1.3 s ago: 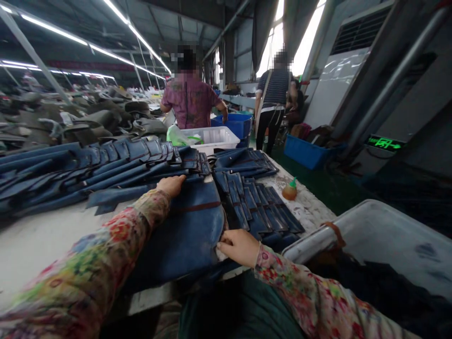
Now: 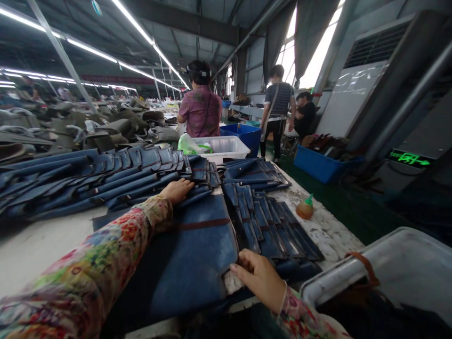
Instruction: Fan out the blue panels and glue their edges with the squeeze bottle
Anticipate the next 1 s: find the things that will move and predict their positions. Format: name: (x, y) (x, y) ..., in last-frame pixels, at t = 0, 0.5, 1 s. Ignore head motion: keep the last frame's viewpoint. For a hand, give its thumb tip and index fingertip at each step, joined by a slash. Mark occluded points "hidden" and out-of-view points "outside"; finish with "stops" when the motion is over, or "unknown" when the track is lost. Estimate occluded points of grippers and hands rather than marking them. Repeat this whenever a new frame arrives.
left hand: (185, 193)/(196, 183) (190, 184)/(193, 186) (195, 183)/(199, 176)
right hand: (232, 267)/(236, 269) (228, 273)/(222, 254) (252, 240)/(244, 240)

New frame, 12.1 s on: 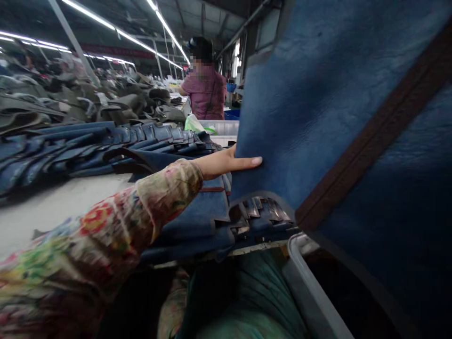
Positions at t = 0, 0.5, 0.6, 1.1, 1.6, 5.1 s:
blue leather panel with brown stripe: (367, 141) (242, 188) (227, 193) (178, 211) (176, 211) (172, 215)

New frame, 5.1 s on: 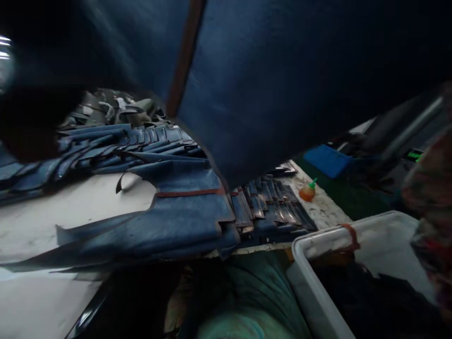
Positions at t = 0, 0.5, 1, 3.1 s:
blue leather panel with brown stripe: hidden (168, 204) (176, 214) (183, 220)

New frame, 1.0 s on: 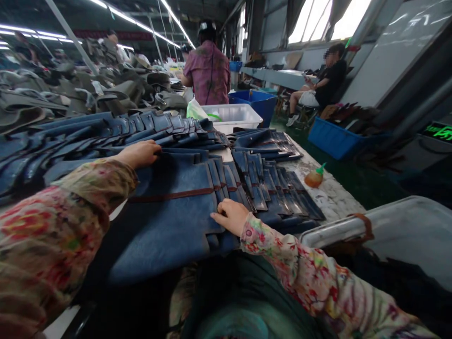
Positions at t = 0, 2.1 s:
blue leather panel with brown stripe: (166, 215) (174, 223)
left hand: (159, 156)/(161, 154) (188, 196)/(206, 191)
right hand: (211, 215)/(222, 218) (210, 225)/(223, 225)

